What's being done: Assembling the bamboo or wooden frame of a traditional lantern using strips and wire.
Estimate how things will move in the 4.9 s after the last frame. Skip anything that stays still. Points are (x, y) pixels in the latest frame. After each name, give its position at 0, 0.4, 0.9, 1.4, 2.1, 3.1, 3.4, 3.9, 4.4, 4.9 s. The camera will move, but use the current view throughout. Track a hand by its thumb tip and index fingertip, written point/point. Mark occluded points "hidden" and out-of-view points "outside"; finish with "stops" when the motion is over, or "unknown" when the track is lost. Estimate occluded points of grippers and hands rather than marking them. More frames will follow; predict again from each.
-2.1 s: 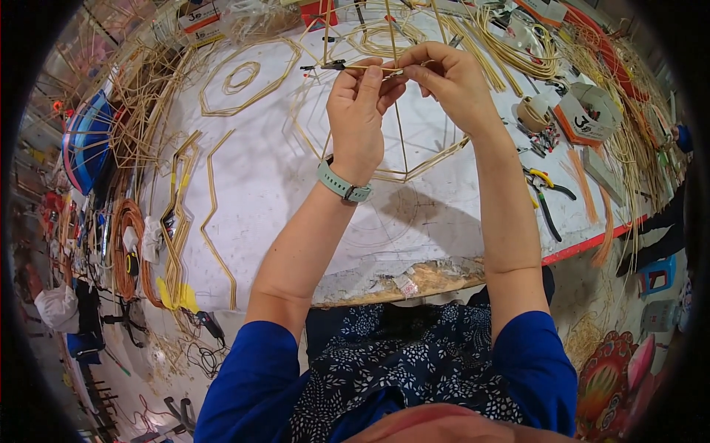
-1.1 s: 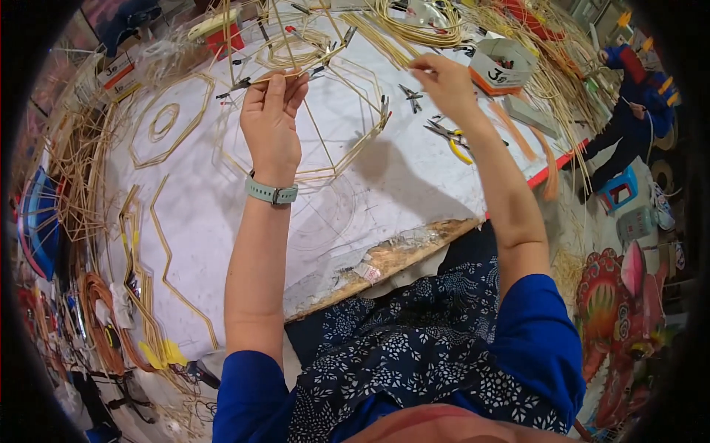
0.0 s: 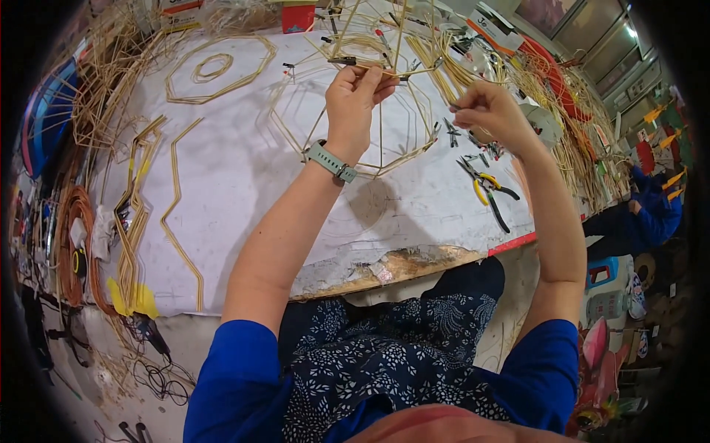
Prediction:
bamboo lantern frame: (361, 78) (355, 78) (352, 79) (353, 80) (357, 79) (365, 83) (392, 82) (383, 62) stops
black-handled metal clip: (456, 109) (424, 75) (409, 71) (405, 74) (404, 74) (411, 73) stops
red-handled metal clip: hidden hidden hidden hidden hidden hidden hidden (477, 154) (438, 153) (442, 94)
left hand: (375, 68)/(380, 69) (377, 68)/(382, 69) (378, 67)/(384, 70) (378, 68)/(383, 70) (377, 68)/(384, 69) (369, 69)/(376, 69) (374, 68)/(379, 67) (352, 98)/(354, 89) (435, 158)/(432, 153) (433, 95)/(433, 100)
right hand: (460, 109)/(464, 106) (435, 90)/(429, 73) (427, 79)/(425, 64) (423, 78)/(420, 64) (417, 82)/(419, 71) (432, 71)/(438, 57) (489, 137)/(490, 131) (479, 157)/(480, 157) (444, 157)/(440, 142) (456, 107)/(456, 98)

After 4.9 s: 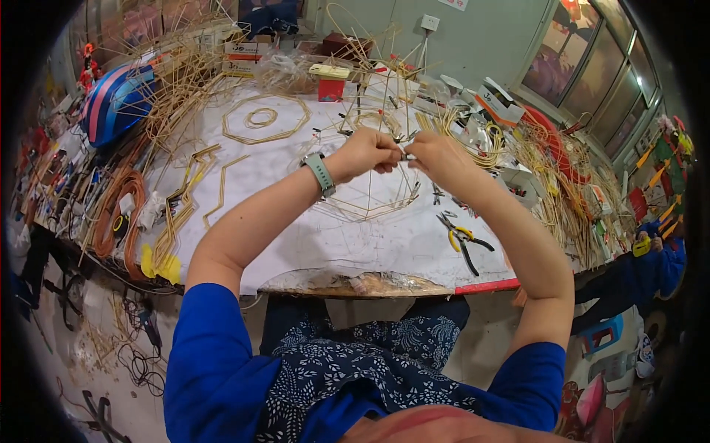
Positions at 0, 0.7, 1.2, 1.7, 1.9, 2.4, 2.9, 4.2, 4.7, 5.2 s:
bamboo lantern frame: (372, 131) (376, 140) (374, 142) (375, 147) (367, 150) (367, 150) (367, 168) (363, 177) (371, 159) (370, 151)
red-handled metal clip: (406, 155) (401, 68) (398, 70) (397, 73) hidden hidden hidden hidden hidden hidden
left hand: (400, 156)/(402, 160) (391, 77)/(394, 81) (388, 72)/(395, 79) (388, 75)/(396, 83) (378, 90)/(381, 94) (357, 216)/(358, 215) (360, 203)/(366, 208) stops
right hand: (414, 164)/(415, 157) (418, 77)/(421, 74) (414, 74)/(415, 72) (411, 73)/(415, 71) (419, 85)/(428, 80) (383, 209)/(383, 207) (371, 215)/(370, 211) (370, 217)/(368, 215) (383, 218)/(385, 216) (458, 213)/(457, 209)

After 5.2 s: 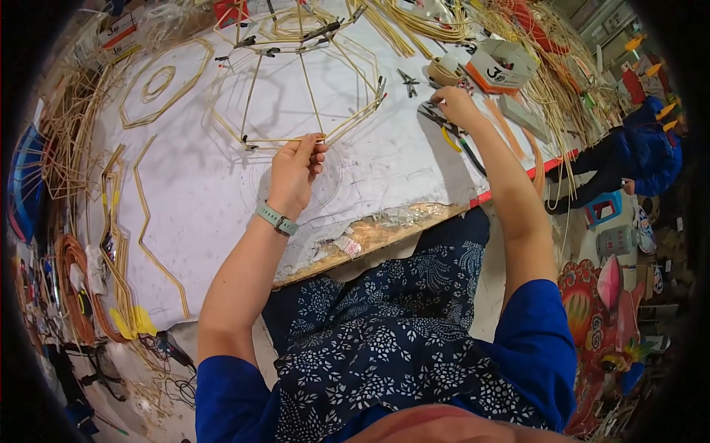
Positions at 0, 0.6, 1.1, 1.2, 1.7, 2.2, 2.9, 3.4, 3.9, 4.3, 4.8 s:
bamboo lantern frame: (294, 58) (287, 77) (287, 86) (287, 88) (287, 95) (290, 98) (291, 99) (291, 99) (291, 93) (298, 87) (289, 52)
black-handled metal clip: (409, 85) (408, 83) (376, 147) (375, 149) (340, 136) (331, 133) (328, 134) (328, 135) (333, 128) stops
right hand: (439, 102)/(435, 97) (422, 89)/(424, 81) (394, 146)/(389, 135) (394, 147)/(387, 137) (365, 130)/(357, 122) (355, 123)/(353, 118) (348, 122)/(349, 120) (346, 126)/(343, 121) (366, 126)/(366, 122) (362, 133)/(361, 131) (359, 130)/(359, 130)

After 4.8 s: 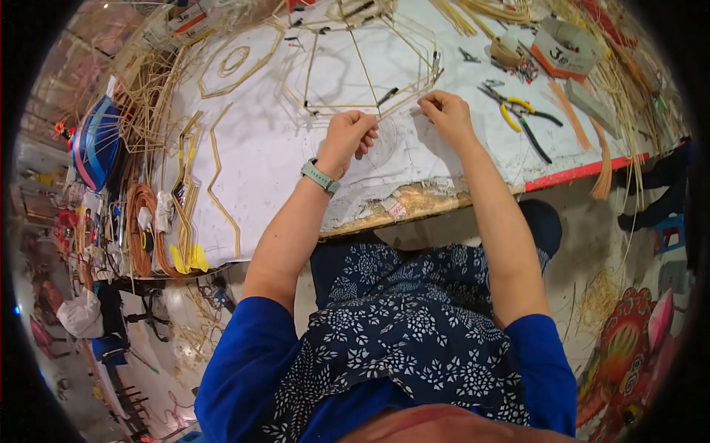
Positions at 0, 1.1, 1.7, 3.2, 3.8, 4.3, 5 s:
bamboo lantern frame: (355, 39) (355, 39) (355, 39) (368, 44) (383, 44) stops
black-handled metal clip: (359, 9) (359, 9) (359, 9) (383, 38) (405, 39) (416, 36) (419, 39)
black-handled metal clip: (387, 96) (387, 96) (387, 96) (379, 141) (395, 144) (403, 147) (406, 149)
white plastic glue bottle: hidden hidden hidden (519, 47) outside outside outside
left hand: (373, 117)/(372, 130) (389, 259)/(388, 252) (307, 256)/(301, 248) (380, 98)/(382, 106) (397, 102)/(397, 109) (403, 101)/(404, 111) (406, 102)/(406, 112)
right hand: (421, 104)/(422, 104) (459, 293)/(468, 287) (522, 260)/(529, 245) (509, 43)/(521, 44) outside outside outside

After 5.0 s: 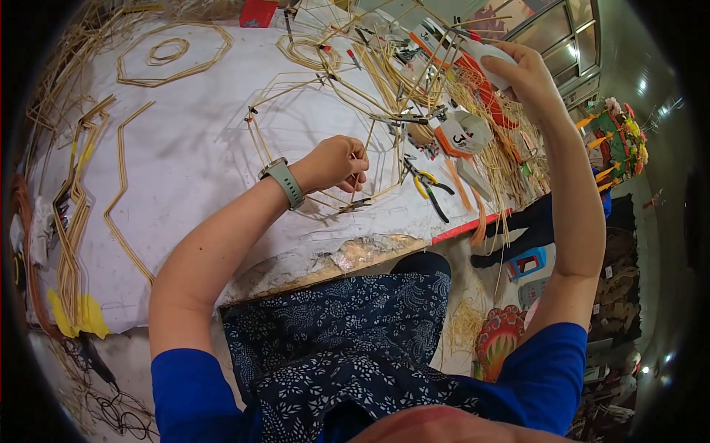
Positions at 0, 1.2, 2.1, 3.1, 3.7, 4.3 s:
bamboo lantern frame: (361, 107) (359, 107) (359, 108) (355, 104) (352, 104) (346, 103)
white plastic glue bottle: (495, 64) (500, 58) (492, 101) (466, 131) (440, 146) (420, 130)
right hand: (482, 58)/(475, 51) (489, 63)/(489, 50) (487, 100)/(482, 89) (456, 136)/(456, 123) (432, 150)/(432, 135) (415, 138)/(418, 126)

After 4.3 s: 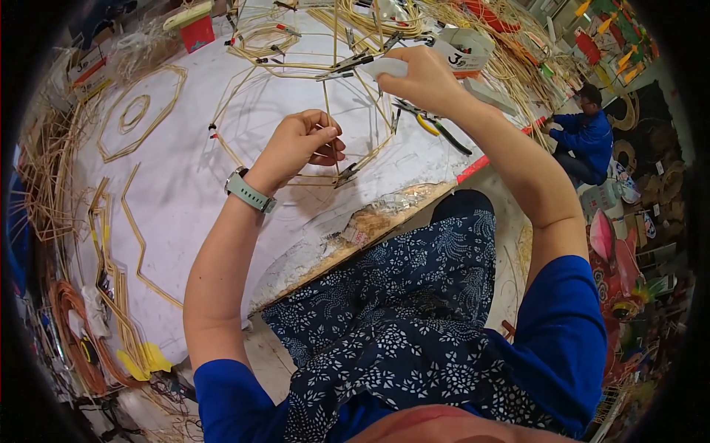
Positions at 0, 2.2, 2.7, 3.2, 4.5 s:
bamboo lantern frame: (305, 75) hidden (304, 90) (303, 92) (305, 81)
white plastic glue bottle: (386, 70) (430, 136) (424, 156) (423, 154) (416, 52)
right hand: (381, 81)/(385, 67) (421, 144)/(421, 131) (415, 158)/(412, 150) (414, 156)/(412, 147) (409, 55)/(417, 43)

